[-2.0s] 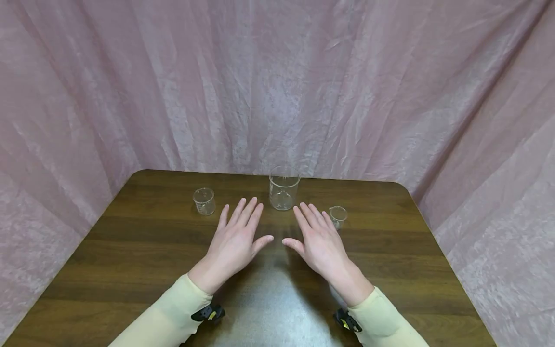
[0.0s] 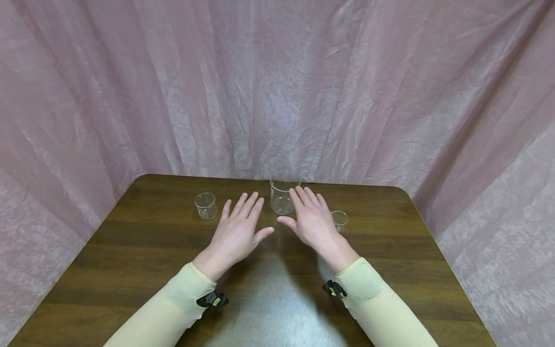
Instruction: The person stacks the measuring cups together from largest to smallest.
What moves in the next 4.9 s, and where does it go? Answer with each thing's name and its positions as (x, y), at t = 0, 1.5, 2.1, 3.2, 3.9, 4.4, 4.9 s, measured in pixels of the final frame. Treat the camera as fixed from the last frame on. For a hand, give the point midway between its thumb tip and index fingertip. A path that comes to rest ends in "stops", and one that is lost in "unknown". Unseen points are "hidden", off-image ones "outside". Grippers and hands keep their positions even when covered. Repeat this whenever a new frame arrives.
large glass beaker: (284, 195) (284, 196) (283, 199) (283, 204) (283, 207) (283, 210) (283, 214)
left hand: (266, 214) (269, 208) (270, 208) (274, 212) (274, 218) (274, 221) (274, 224)
right hand: (282, 204) (282, 204) (283, 208) (284, 215) (285, 220) (286, 223) (287, 227)

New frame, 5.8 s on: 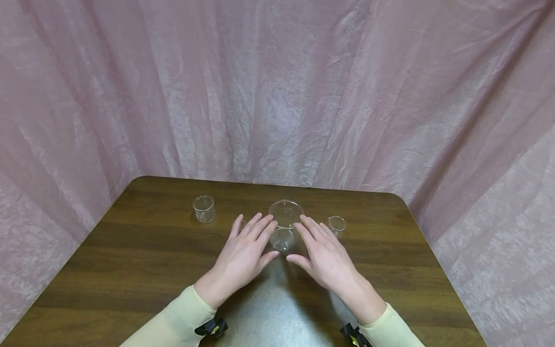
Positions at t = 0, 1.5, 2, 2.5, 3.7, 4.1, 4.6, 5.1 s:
large glass beaker: (284, 225) (286, 233) (286, 232) (287, 235) (288, 240) stops
left hand: (274, 237) (274, 246) (274, 246) (274, 247) (273, 252) unknown
right hand: (289, 240) (291, 250) (292, 234) (292, 225) (287, 230) stops

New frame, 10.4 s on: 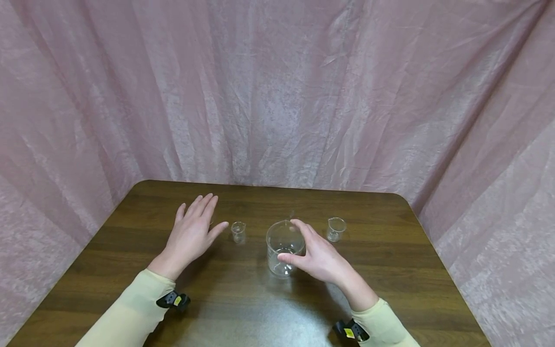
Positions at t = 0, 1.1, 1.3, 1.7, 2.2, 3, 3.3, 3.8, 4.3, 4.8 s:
left hand: (220, 210) (207, 202) stops

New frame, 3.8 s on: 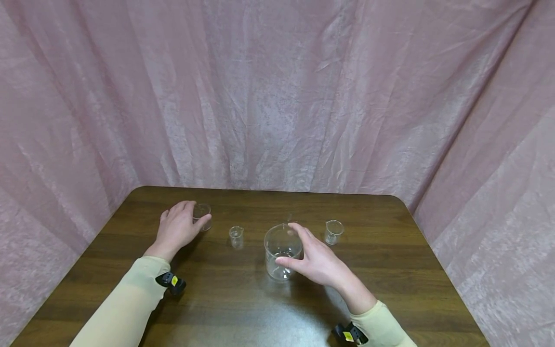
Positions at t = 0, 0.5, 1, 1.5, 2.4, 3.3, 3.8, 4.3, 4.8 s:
medium glass beaker: (202, 217) (202, 217) (202, 217) (203, 217) (201, 220) (202, 218) (207, 216) (212, 215) (217, 216)
left hand: (200, 209) (199, 210) (200, 209) (200, 211) (199, 214) (200, 212) (207, 211) (212, 211) (217, 212)

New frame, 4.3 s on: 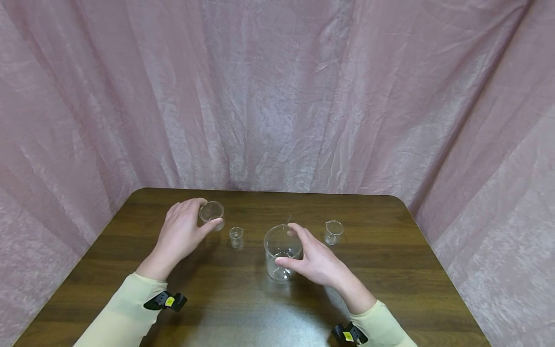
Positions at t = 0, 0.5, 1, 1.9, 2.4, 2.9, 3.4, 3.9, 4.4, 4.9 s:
medium glass beaker: (212, 216) (216, 217) (223, 218) (232, 220) (238, 222) (246, 223) (253, 224) (260, 225) (267, 227) (273, 228)
left hand: (211, 212) (217, 213) (222, 213) (232, 215) (239, 217) (246, 220) (253, 220) (260, 221) (267, 223) (272, 224)

